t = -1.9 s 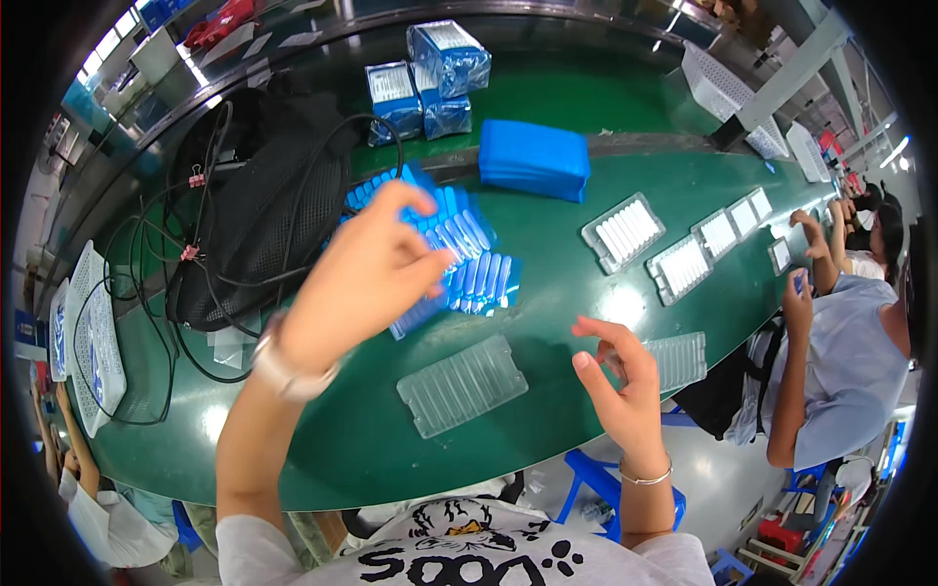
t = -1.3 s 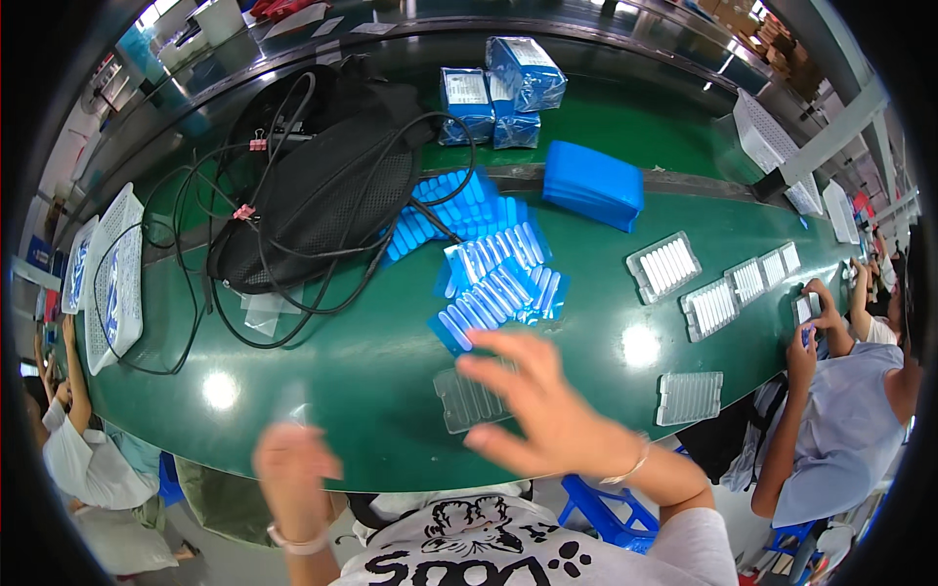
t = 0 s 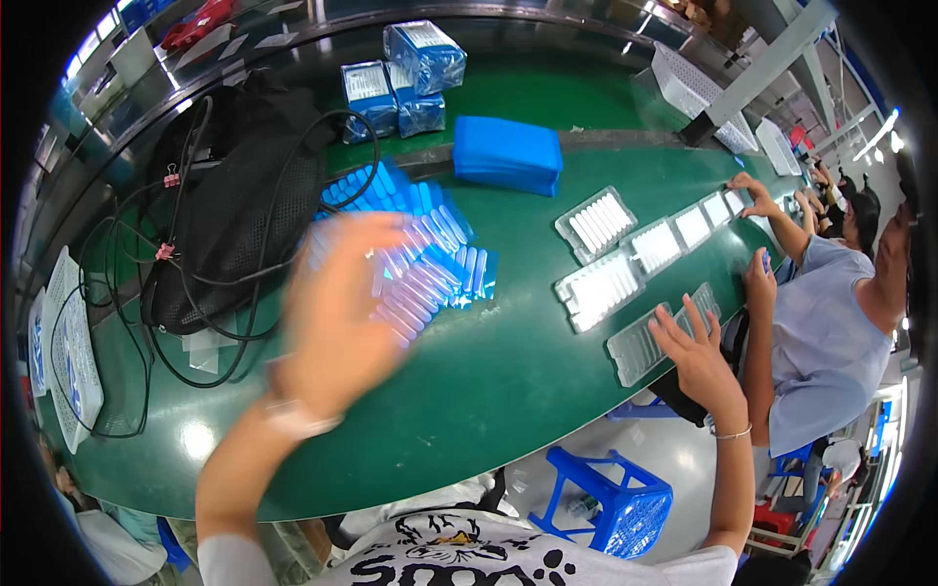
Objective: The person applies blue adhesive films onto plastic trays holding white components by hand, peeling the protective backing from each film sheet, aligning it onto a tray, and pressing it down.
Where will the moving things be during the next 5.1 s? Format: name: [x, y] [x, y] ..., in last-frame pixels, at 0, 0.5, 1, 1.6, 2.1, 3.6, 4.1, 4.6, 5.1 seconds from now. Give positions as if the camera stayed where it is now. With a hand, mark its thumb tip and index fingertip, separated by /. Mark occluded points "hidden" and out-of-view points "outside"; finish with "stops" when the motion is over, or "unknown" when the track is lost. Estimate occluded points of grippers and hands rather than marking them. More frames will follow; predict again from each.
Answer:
empty clear plastic tray: [699, 309] [691, 307] [695, 298] [700, 284] [700, 284] hidden hidden hidden hidden
clear tray of white strips: [598, 292] [518, 359] [486, 385] [478, 387] [415, 403] [370, 415] stops
clear tray of white strips: [596, 224] [596, 224] [585, 225] [532, 265] [515, 264] [470, 354] stops
blue adhesive film sheet: hidden hidden hidden hidden hidden [489, 144] [393, 403] [335, 435] [367, 465]
left hand: [410, 275]/[410, 237] [513, 386]/[513, 339] [462, 435]/[441, 362] [463, 433]/[437, 365] [401, 452]/[363, 387] [361, 459]/[313, 403] [322, 404]/[336, 377] [345, 464]/[354, 459] [356, 528]/[350, 517]
right hand: [683, 358]/[659, 323] [676, 354]/[645, 328] [585, 211]/[605, 171] [558, 287]/[503, 220] [529, 288]/[481, 231] [514, 176]/[515, 167] [422, 391]/[411, 379] [357, 485]/[348, 446] [374, 538]/[362, 491]

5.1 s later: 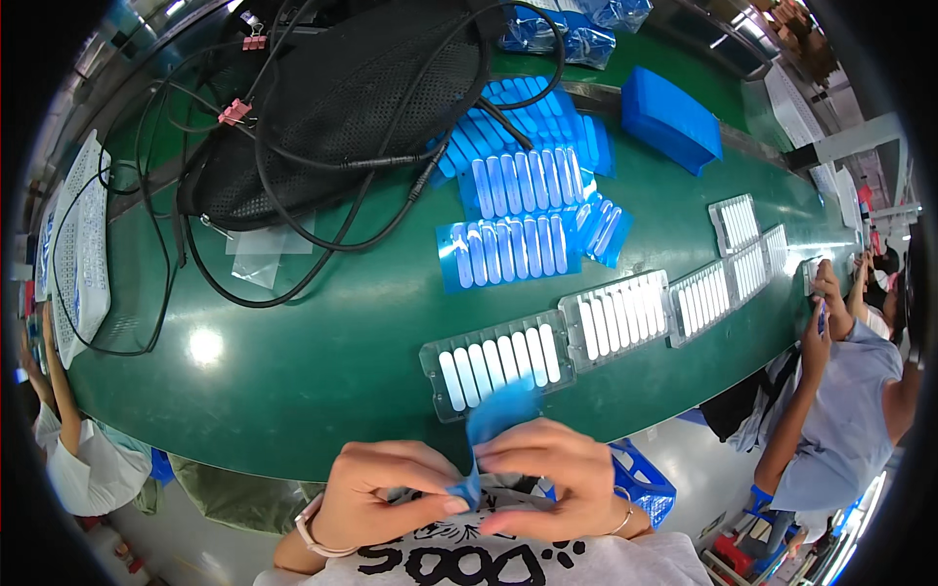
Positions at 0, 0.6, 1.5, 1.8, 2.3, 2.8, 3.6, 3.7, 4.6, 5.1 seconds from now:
blue adhesive film sheet: [492, 428] [442, 432] [444, 464] [492, 433] [509, 443] [504, 373] [507, 371] [506, 370] [509, 386] [499, 362]
transparent film backing: hidden hidden hidden hidden [591, 476] [596, 416] stops
left hand: [458, 504]/[458, 492] [468, 507]/[472, 495] [433, 497]/[427, 486] [462, 492]/[475, 469] [447, 467]/[458, 439] [444, 409]/[399, 372] [450, 406]/[407, 376] [449, 408]/[406, 375] [429, 397]/[422, 413] [425, 366]/[412, 375]
right hand: [481, 518]/[487, 462] [488, 497]/[486, 486] [556, 501]/[578, 471] [500, 479]/[509, 461] [616, 417]/[616, 423] [577, 367]/[590, 378] [578, 365]/[593, 376] [577, 366]/[592, 376] [587, 378]/[602, 388] [573, 367]/[586, 377]

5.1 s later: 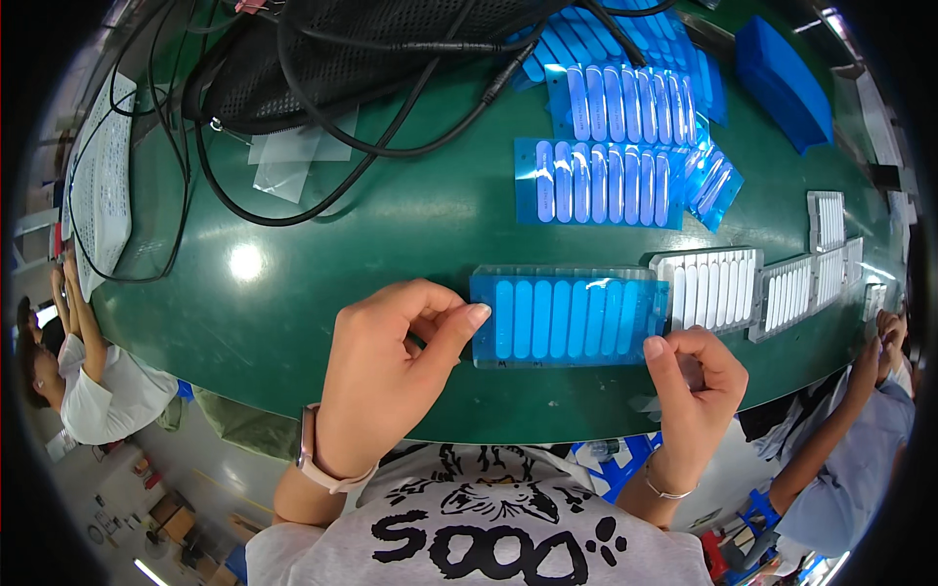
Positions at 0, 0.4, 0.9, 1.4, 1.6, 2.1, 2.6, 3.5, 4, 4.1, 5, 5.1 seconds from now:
blue adhesive film sheet: [567, 319] [565, 317] [565, 317] [574, 350] [548, 335] [564, 339] [601, 456] [544, 454] [550, 464] [574, 469] [547, 331] [545, 332]
transparent film backing: [660, 398] [655, 386] [655, 383] [648, 409] [644, 421] [630, 457] [699, 498] [631, 494] [642, 487] [651, 496] [638, 411] [640, 412]
left hand: [477, 312]/[460, 319] [477, 310]/[460, 319] [477, 312]/[460, 318] [473, 347]/[460, 349] [460, 332]/[449, 335] [464, 332]/[462, 341] [498, 411]/[481, 352] [438, 409]/[451, 391] [436, 474]/[441, 458] [446, 464]/[451, 447] [458, 336]/[438, 354] [460, 337]/[446, 339]
right hand: [647, 341]/[659, 356] [644, 337]/[655, 351] [643, 336]/[655, 350] [616, 418]/[640, 417] [584, 409]/[614, 408] [649, 379]/[634, 387] [631, 480]/[644, 474] [595, 466]/[600, 452] [607, 442]/[605, 398] [614, 467]/[610, 441] [626, 345]/[634, 354] [630, 344]/[636, 359]

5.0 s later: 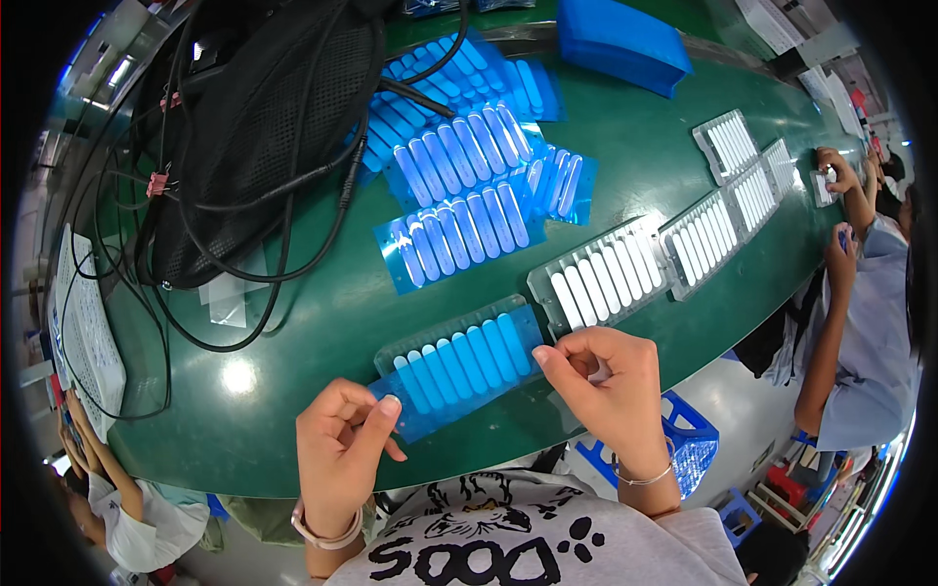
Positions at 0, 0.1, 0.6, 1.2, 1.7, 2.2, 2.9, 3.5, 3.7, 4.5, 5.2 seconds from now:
left hand: [390, 397]/[381, 415] [394, 397]/[386, 402] [397, 392]/[389, 388] [400, 396]/[388, 391] [398, 401]/[386, 397] [398, 399]/[389, 392] [398, 392]/[391, 391] [402, 392]/[391, 390] [403, 392]/[392, 389] [400, 386]/[388, 392] [405, 383]/[401, 399]
right hand: [542, 357]/[556, 361] [544, 355]/[560, 365] [542, 359]/[562, 356] [557, 346]/[553, 322] [546, 346]/[555, 348] [546, 342]/[557, 346] [545, 341]/[563, 348] [564, 339]/[547, 324] [555, 336]/[542, 317] [555, 370]/[533, 322] [516, 404]/[444, 374]

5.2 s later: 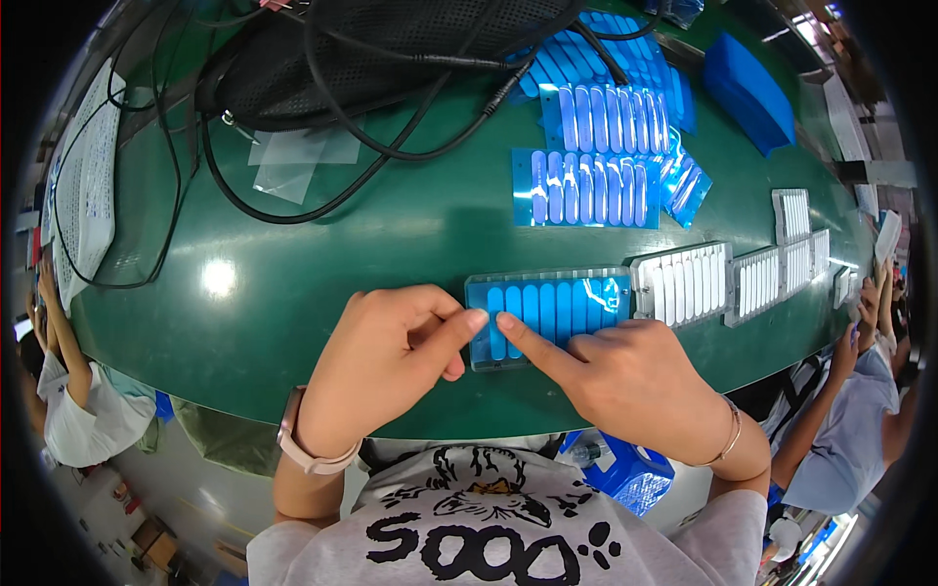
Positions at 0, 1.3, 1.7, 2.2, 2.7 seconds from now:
left hand: [473, 321]/[456, 339] [492, 356]/[474, 361] [495, 362]/[479, 372] [489, 340]/[461, 362] [519, 306]/[457, 272]
right hand: [575, 375]/[517, 324] [602, 379]/[576, 331] [598, 374]/[575, 323] [590, 375]/[580, 326] [588, 383]/[580, 318]

